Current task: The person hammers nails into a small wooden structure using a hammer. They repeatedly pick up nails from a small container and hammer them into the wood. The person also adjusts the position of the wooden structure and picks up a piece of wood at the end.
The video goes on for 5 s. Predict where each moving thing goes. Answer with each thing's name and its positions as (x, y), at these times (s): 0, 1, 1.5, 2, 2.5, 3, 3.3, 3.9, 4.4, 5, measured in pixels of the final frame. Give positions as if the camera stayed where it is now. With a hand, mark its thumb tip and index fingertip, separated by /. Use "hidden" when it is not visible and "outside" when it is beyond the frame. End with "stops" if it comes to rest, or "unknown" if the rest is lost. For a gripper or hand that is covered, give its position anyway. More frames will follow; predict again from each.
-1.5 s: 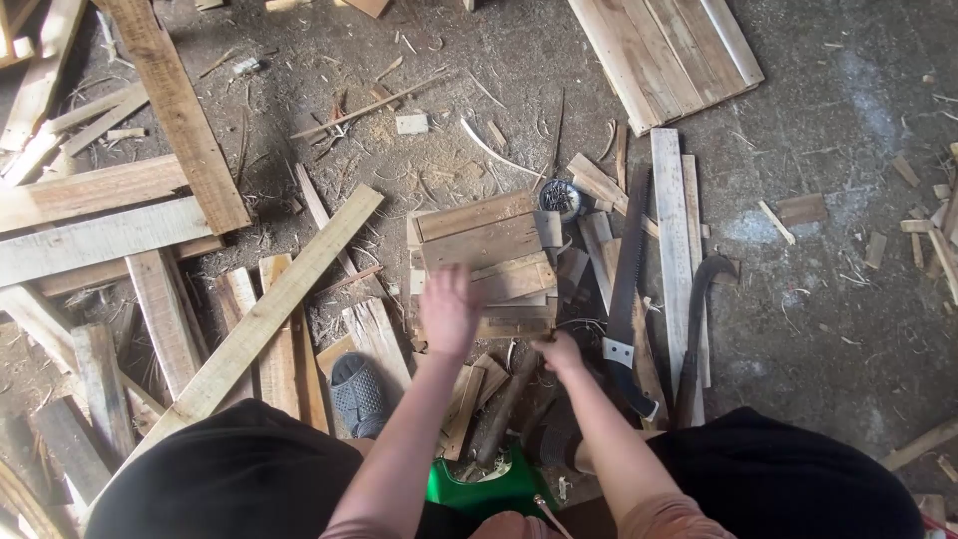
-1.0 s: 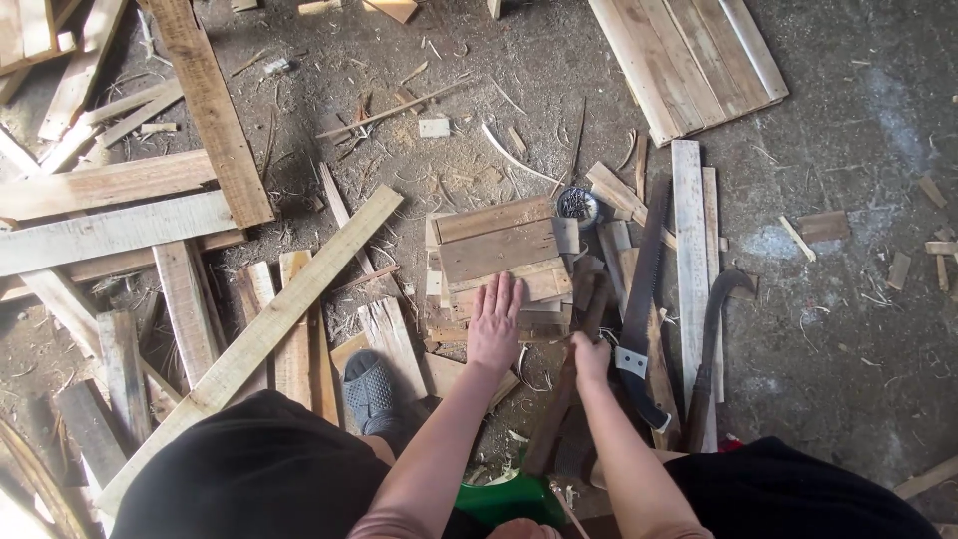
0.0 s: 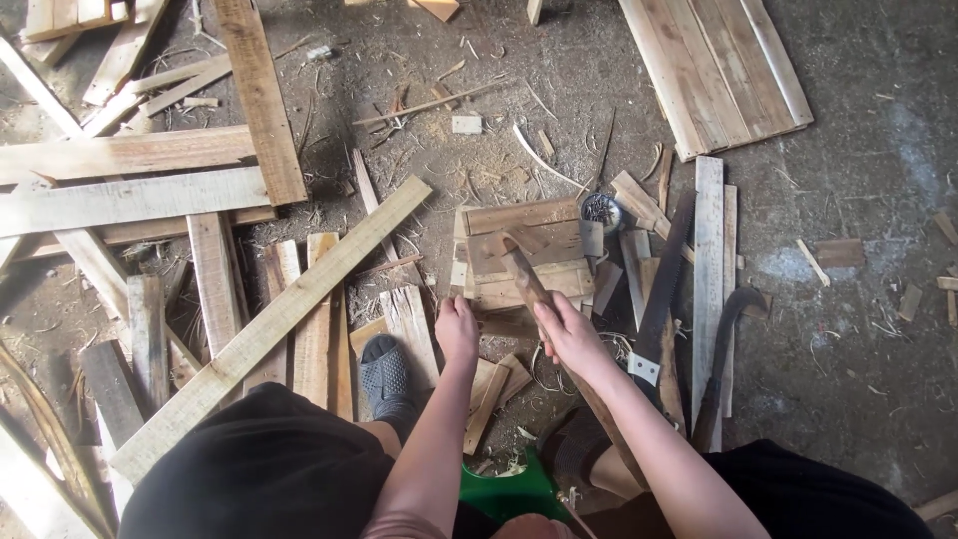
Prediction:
claw hammer with long wooden handle: (566, 341) (559, 346) (586, 345) (563, 342) (601, 343) (613, 366) (580, 384) (554, 385) stops
small wooden slat panel: (527, 255) (529, 256) (530, 253) (533, 255) (536, 254) (528, 249) (529, 246) (541, 238) (549, 232) (549, 232)
left hand: (459, 296)/(464, 306) (478, 299)/(479, 300) (473, 285)/(473, 288) (478, 287)/(477, 288) (480, 284)/(475, 282) (475, 261)/(471, 266) (469, 263)/(467, 268) (537, 243)/(514, 210) (546, 242)/(517, 207) (549, 242)/(519, 206)
right hand: (538, 306)/(531, 306) (529, 317)/(535, 316) (567, 313)/(570, 314) (534, 303)/(536, 298) (580, 299)/(581, 303) (614, 320)/(632, 324) (583, 355)/(607, 347) (618, 295)/(621, 291) (615, 240)/(615, 239) (599, 224)/(604, 226)

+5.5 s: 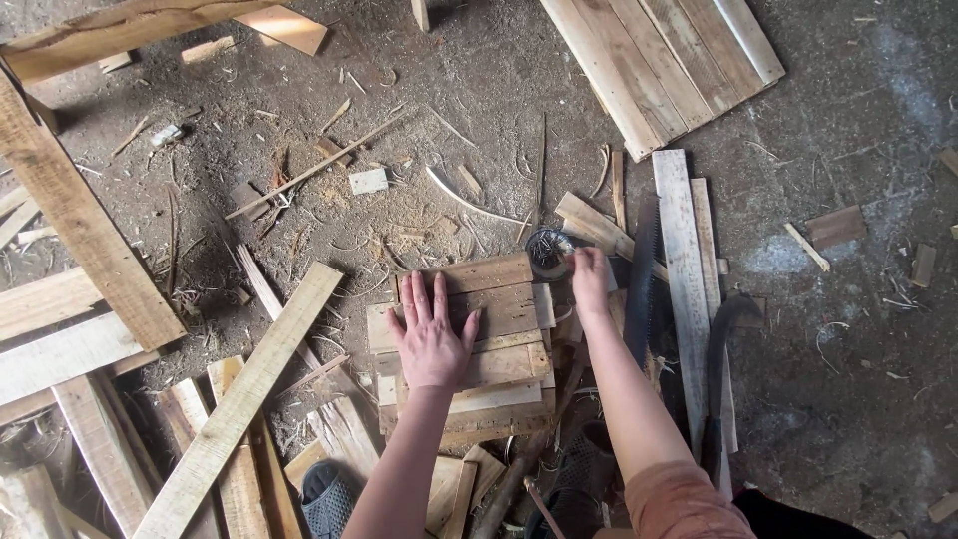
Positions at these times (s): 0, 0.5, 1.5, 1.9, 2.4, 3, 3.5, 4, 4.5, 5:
claw hammer with long wooden handle: (531, 452) (531, 452) (531, 452) (531, 452) (531, 452) (531, 452) (531, 452) (548, 451) (665, 535) (637, 525)
small wooden slat panel: (472, 320) (472, 320) (466, 332) (466, 342) (472, 366) stops
small metal nail: (570, 258) (535, 276) (541, 328) (538, 352) (526, 377) (514, 337) (514, 337) (526, 351) stops
left hand: (478, 314)/(437, 276) (479, 314)/(439, 274) (442, 329)/(413, 303) (473, 357)/(468, 340) (522, 372)/(523, 373) (516, 342)/(515, 339) (516, 343)/(514, 339) (533, 353)/(531, 352) stops
right hand: (580, 251)/(576, 252) (533, 279)/(537, 280) (546, 333)/(544, 332) (546, 352)/(544, 348) (534, 374)/(531, 369) (536, 412)/(535, 407) (541, 412)/(539, 408) (546, 406)/(569, 395) (621, 447)/(622, 435) (589, 427)/(584, 422)

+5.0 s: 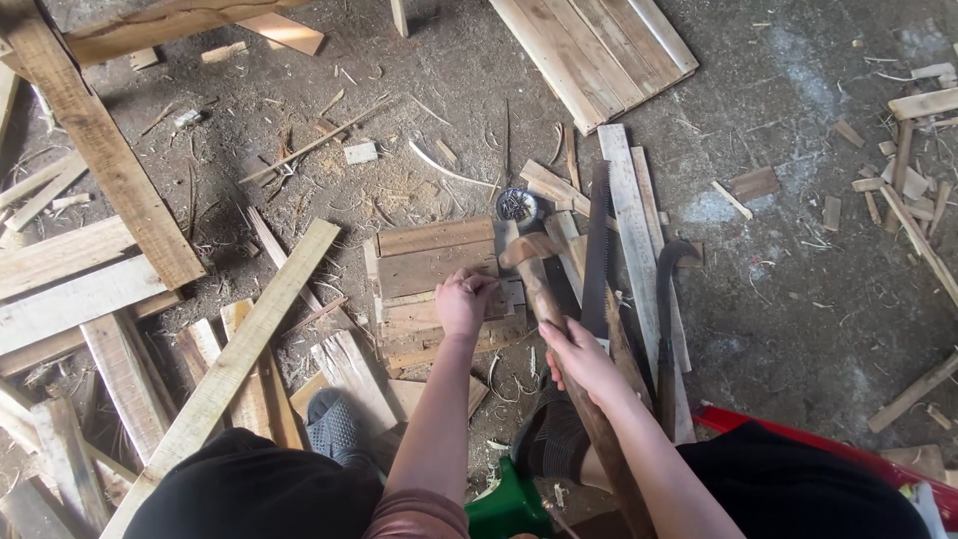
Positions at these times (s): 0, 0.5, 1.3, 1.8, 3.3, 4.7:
left hand: (497, 286)/(494, 284) (498, 285)/(496, 283) (500, 286)/(497, 284) (499, 285)/(498, 284) (509, 320)/(496, 281) (508, 320)/(480, 282)
right hand: (543, 328)/(541, 333) (536, 343)/(534, 351) (539, 338)/(538, 355) (541, 336)/(538, 348) (535, 337)/(534, 348) (540, 331)/(537, 334)

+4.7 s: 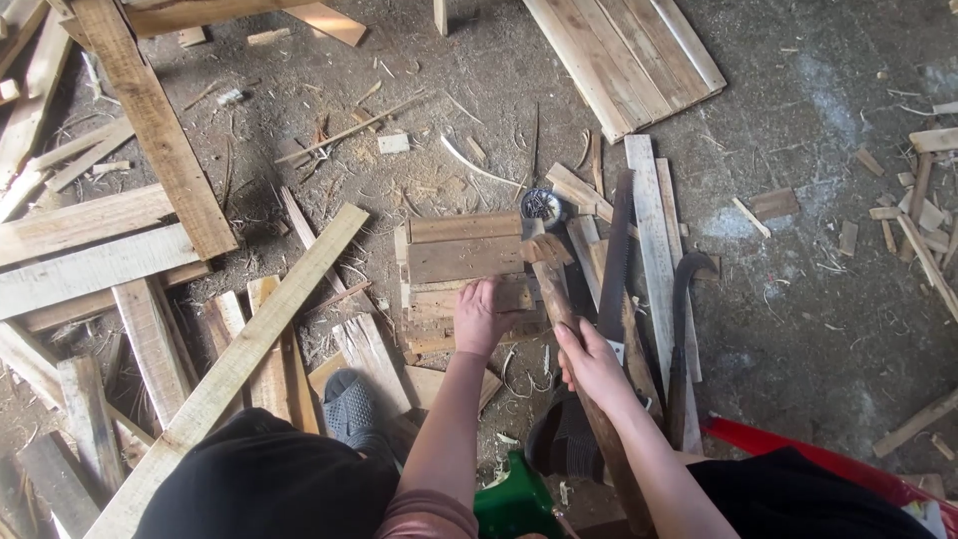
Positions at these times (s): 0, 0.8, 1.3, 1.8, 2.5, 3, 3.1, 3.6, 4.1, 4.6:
claw hammer with long wooden handle: (584, 365) (578, 364) (583, 361) (587, 342) (636, 354) (644, 344) (647, 341) (646, 338) (623, 369) (613, 361)
right hand: (558, 330)/(553, 333) (552, 331)/(548, 338) (555, 325)/(552, 332) (553, 286)/(552, 297) (575, 295)/(576, 318) (570, 286)/(576, 311) (573, 275)/(579, 300) (569, 281)/(577, 305) (569, 324)/(573, 329) (577, 314)/(579, 319)

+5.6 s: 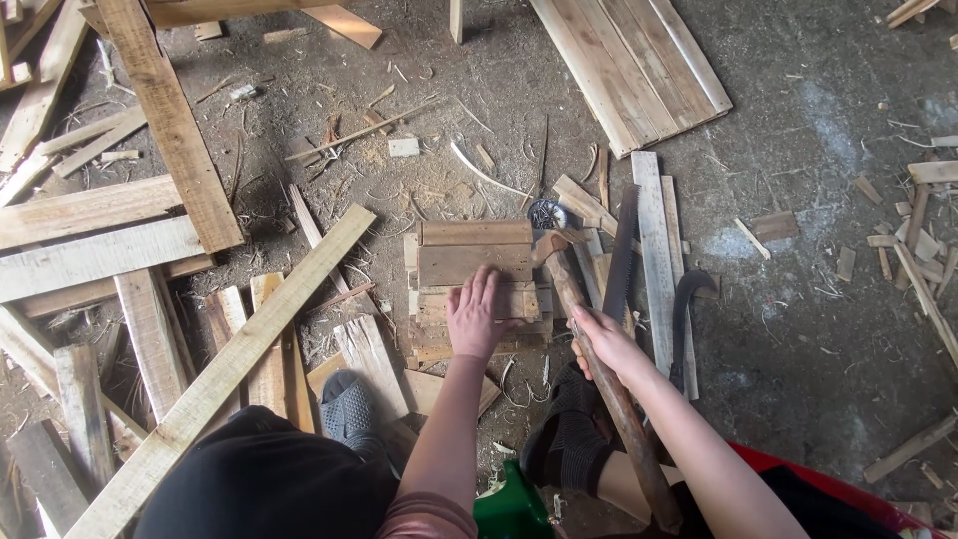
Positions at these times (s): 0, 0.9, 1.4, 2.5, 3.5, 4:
claw hammer with long wooden handle: (605, 368) (614, 374) (623, 378) (625, 354) (625, 285) (624, 333)
small wooden slat panel: (477, 269) (481, 269) (480, 269) (484, 270) (475, 272) (467, 286)
left hand: (524, 326)/(496, 272) (526, 320)/(496, 266) (523, 321)/(497, 267) (528, 325)/(499, 269) (538, 318)/(503, 262) (454, 282)/(406, 259)
right hand: (575, 308)/(569, 322) (586, 323)/(583, 334) (581, 320)/(580, 331) (579, 299)/(582, 309) (653, 317)/(656, 292) (582, 303)/(584, 315)

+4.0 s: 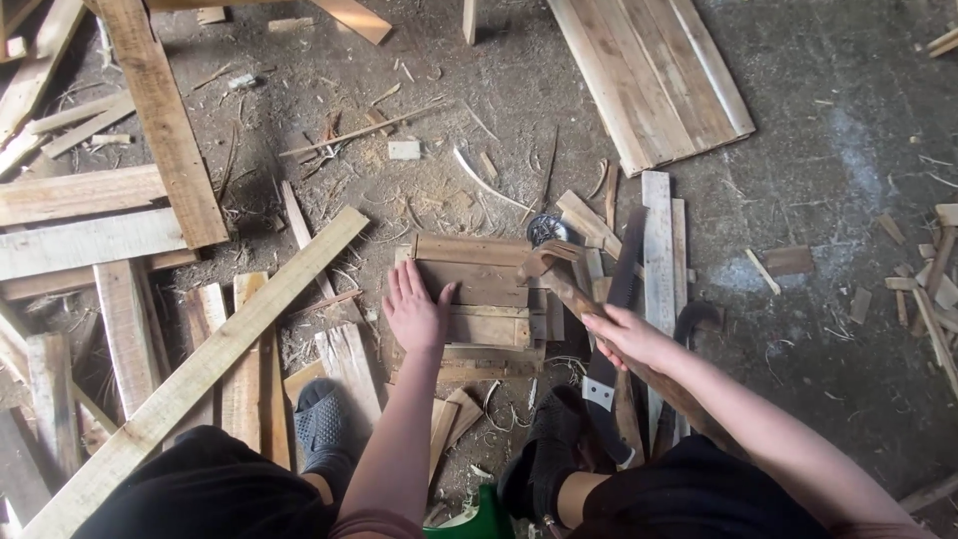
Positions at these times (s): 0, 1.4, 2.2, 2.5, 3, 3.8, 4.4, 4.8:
claw hammer with long wooden handle: (629, 352) (599, 362) (607, 367) (601, 363) (594, 368) (622, 401) (608, 367) (601, 372)
small wooden slat panel: (470, 290) (503, 265) (508, 267) (505, 267) (503, 270) (509, 278) (507, 257) (506, 256)
left hand: (457, 285)/(410, 259) (484, 262)/(451, 231) (483, 261)/(450, 230) (493, 262)/(448, 228) (493, 262)/(447, 228) (495, 252)/(449, 230) (470, 218)/(457, 213) (472, 224)/(446, 204)
right hand: (588, 317)/(589, 329) (592, 345)/(584, 365) (599, 362)/(599, 374) (590, 348)/(583, 367) (586, 352)/(580, 368) (612, 401)/(609, 409) (596, 362)/(594, 372) (589, 371)/(582, 368)

